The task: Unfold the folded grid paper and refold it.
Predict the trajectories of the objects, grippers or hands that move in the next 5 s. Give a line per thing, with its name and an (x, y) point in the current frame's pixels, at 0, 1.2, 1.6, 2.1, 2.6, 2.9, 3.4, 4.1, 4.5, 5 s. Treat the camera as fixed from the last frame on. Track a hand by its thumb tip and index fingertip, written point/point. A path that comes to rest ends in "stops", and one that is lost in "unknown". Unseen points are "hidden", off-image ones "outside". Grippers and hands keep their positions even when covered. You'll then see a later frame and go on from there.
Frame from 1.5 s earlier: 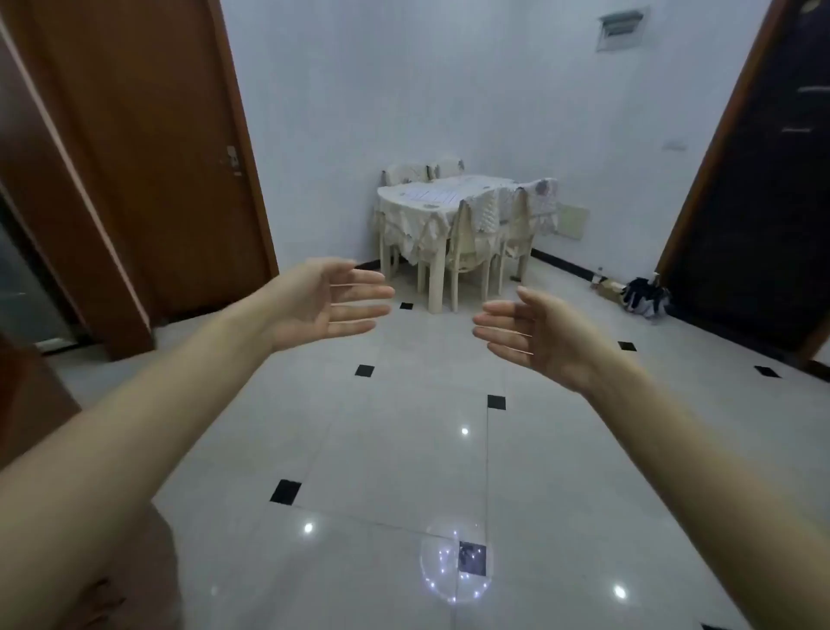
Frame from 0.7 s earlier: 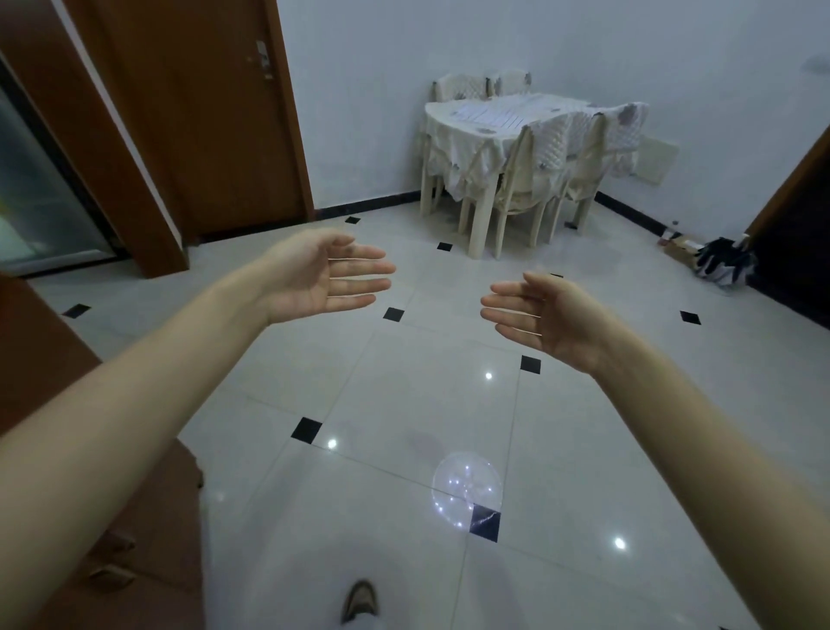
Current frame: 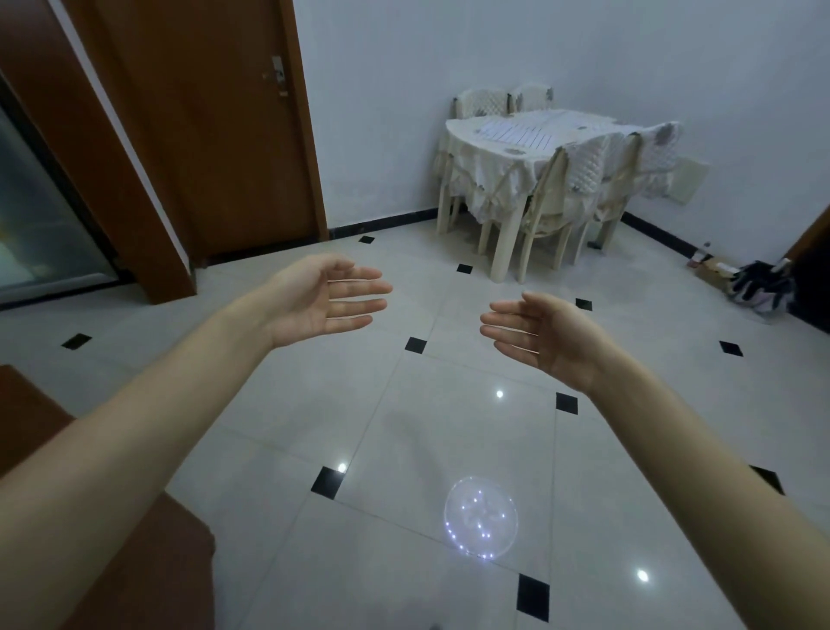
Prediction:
left hand: (353, 266)/(379, 276) (355, 162)/(372, 174) (345, 136)/(357, 148) (343, 129)/(354, 141) (361, 107)/(372, 118) (369, 99)/(380, 109) (364, 96)/(372, 105) (357, 81)/(365, 88) (373, 75)/(381, 82) (385, 72)/(392, 79)
right hand: (519, 297)/(489, 309) (449, 180)/(431, 190) (421, 151)/(405, 158) (414, 140)/(398, 150) (433, 117)/(417, 126) (436, 113)/(423, 121) (421, 107)/(408, 114) (408, 92)/(398, 99) (422, 77)/(411, 83) (428, 76)/(419, 83)

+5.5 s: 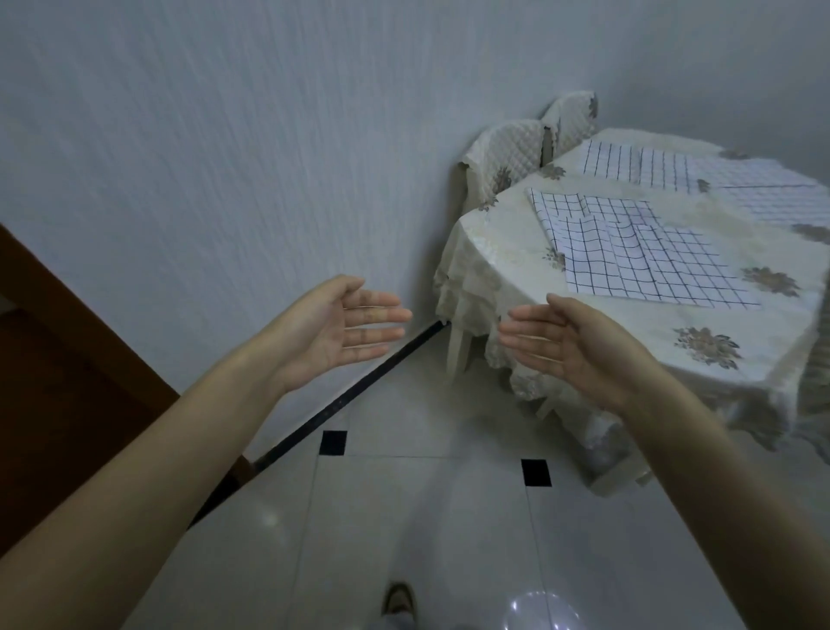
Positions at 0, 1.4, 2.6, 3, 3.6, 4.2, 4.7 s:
left hand: (363, 284)/(398, 305) (475, 143)/(490, 158) (528, 114)/(536, 127) (556, 116)/(561, 129) (559, 164)/(569, 163) (563, 206)/(581, 211) (560, 226)/(575, 234)
right hand: (545, 300)/(508, 318) (580, 166)/(556, 175) (602, 146)/(580, 151) (620, 146)/(599, 152) (599, 170)/(591, 172) (565, 224)/(581, 225) (553, 262)/(569, 258)

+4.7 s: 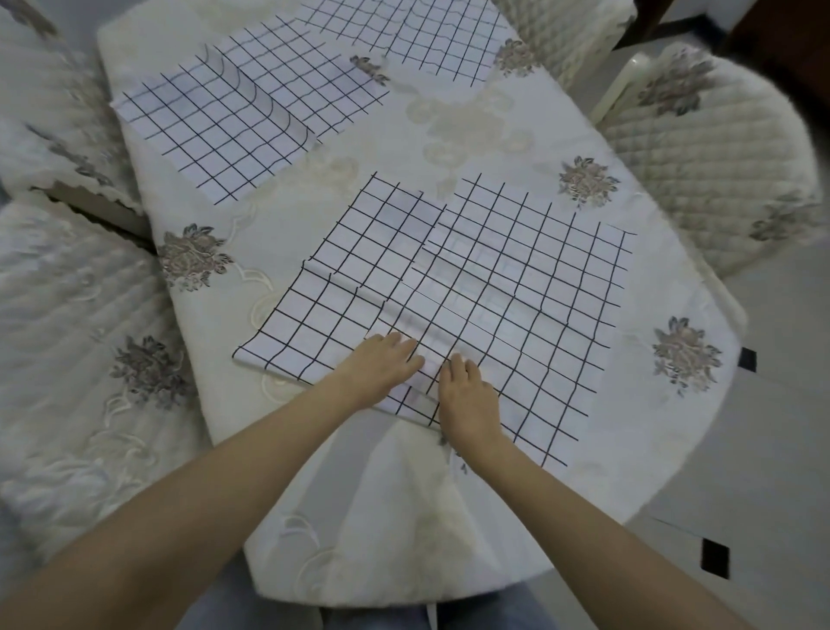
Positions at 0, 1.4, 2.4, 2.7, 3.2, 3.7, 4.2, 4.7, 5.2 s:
white grid paper: (519, 312) (418, 189) (438, 224) (493, 265) (517, 307) (447, 287) (367, 264) (337, 213) (376, 225)
left hand: (383, 367)/(414, 354) (284, 26)/(271, 38) outside (138, 82)/(89, 104) (723, 227)/outside unknown
right hand: (462, 438)/(456, 398) (685, 14)/(651, 35) outside outside unknown

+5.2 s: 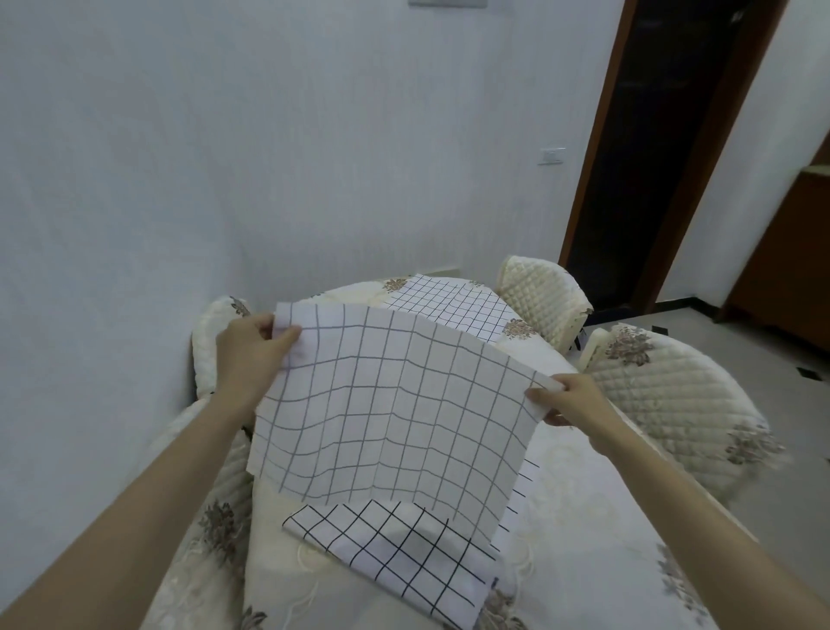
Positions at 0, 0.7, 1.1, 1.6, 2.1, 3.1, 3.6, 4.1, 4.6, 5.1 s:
white grid paper: (396, 416) (438, 449) (436, 464) (428, 482) (377, 444) (393, 442) (478, 450) (411, 428) (362, 388) (414, 394)
left hand: (297, 326)/(288, 343) (417, 360)/(418, 381) (414, 351)/(421, 382) (412, 348)/(403, 389) (366, 340)/(376, 355) (304, 347)/(324, 350) (422, 394)/(417, 352) (410, 331)/(377, 346) (280, 283)/(289, 289) (283, 352)/(293, 346)
right hand: (530, 395)/(537, 403) (437, 359)/(438, 362) (424, 371)/(423, 380) (398, 427)/(408, 351) (437, 411)/(429, 391) (466, 357)/(465, 350) (421, 357)/(418, 354) (451, 392)/(448, 388) (502, 403)/(496, 394) (535, 358)/(521, 349)

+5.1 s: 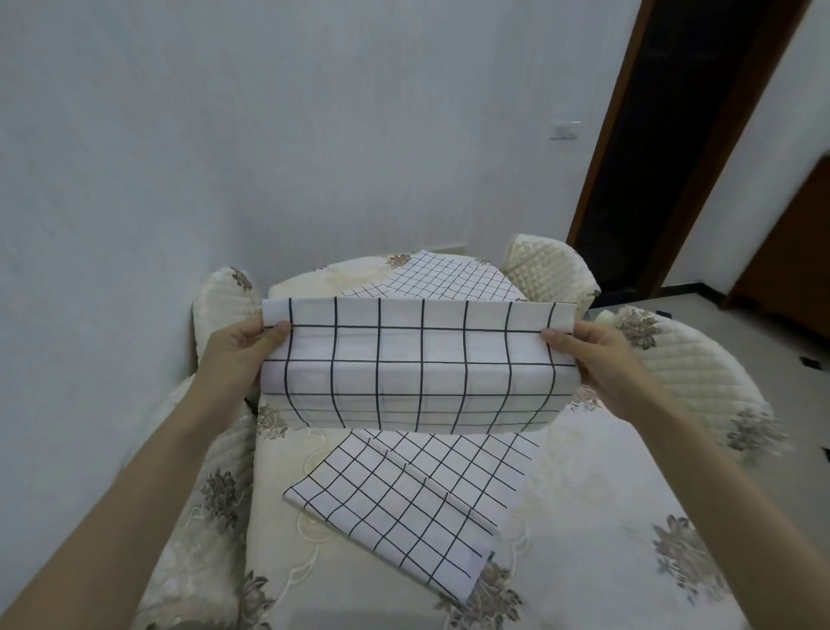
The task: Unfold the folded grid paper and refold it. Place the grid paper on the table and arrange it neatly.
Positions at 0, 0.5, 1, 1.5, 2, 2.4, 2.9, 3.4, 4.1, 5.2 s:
white grid paper: (420, 370) (432, 453) (443, 553) (437, 568) (379, 566) (368, 570) (403, 486) stops
white grid paper: (412, 494) (412, 494) (412, 494) (412, 494) (412, 494) (412, 494) (412, 494) (422, 389) (430, 385) (432, 349)
left hand: (285, 323)/(295, 318) (315, 376)/(324, 381) (358, 463)/(354, 468) (352, 492)/(351, 485) (311, 478)/(309, 472) (295, 470)/(296, 471) (366, 449)/(372, 440) (365, 455)/(371, 447) (358, 423)/(347, 441) (364, 380)/(367, 385)
right hand: (547, 337)/(531, 328) (542, 391)/(532, 390) (526, 499)/(535, 515) (526, 523)/(528, 525) (475, 536)/(493, 541) (469, 524)/(475, 544) (493, 509)/(495, 509) (499, 535)/(497, 531) (486, 538)/(492, 550) (514, 450)/(512, 460)

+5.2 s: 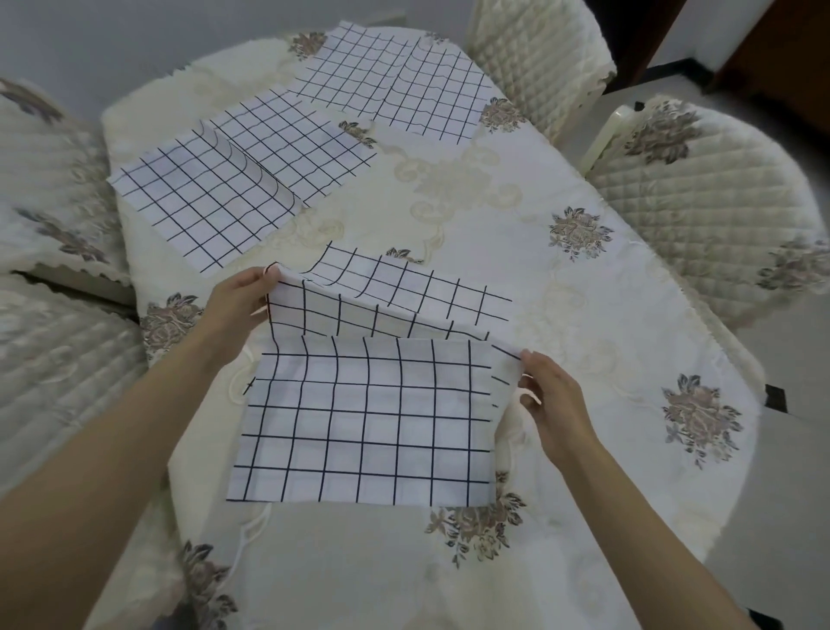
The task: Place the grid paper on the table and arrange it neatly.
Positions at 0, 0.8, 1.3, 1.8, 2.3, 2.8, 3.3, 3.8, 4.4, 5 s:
white grid paper: (396, 309) (392, 268) (411, 407) (403, 460) (385, 462) (383, 517) (381, 528) (387, 542) stops
left hand: (280, 271)/(287, 278) (211, 189)/(225, 198) (68, 374)/(148, 330) (256, 332)/(272, 339) (294, 382)/(288, 382) (261, 500)/(249, 506) (255, 548)/(250, 540) (243, 588)/(242, 594) outside outside
right hand: (520, 352)/(511, 355) (592, 259)/(582, 244) (735, 406)/(702, 419) (584, 360)/(566, 377) (515, 415)/(504, 426) (511, 497)/(509, 510) (522, 544)/(520, 515) (529, 551)/(532, 531) (539, 556)/(549, 531) (393, 452)/(386, 424)

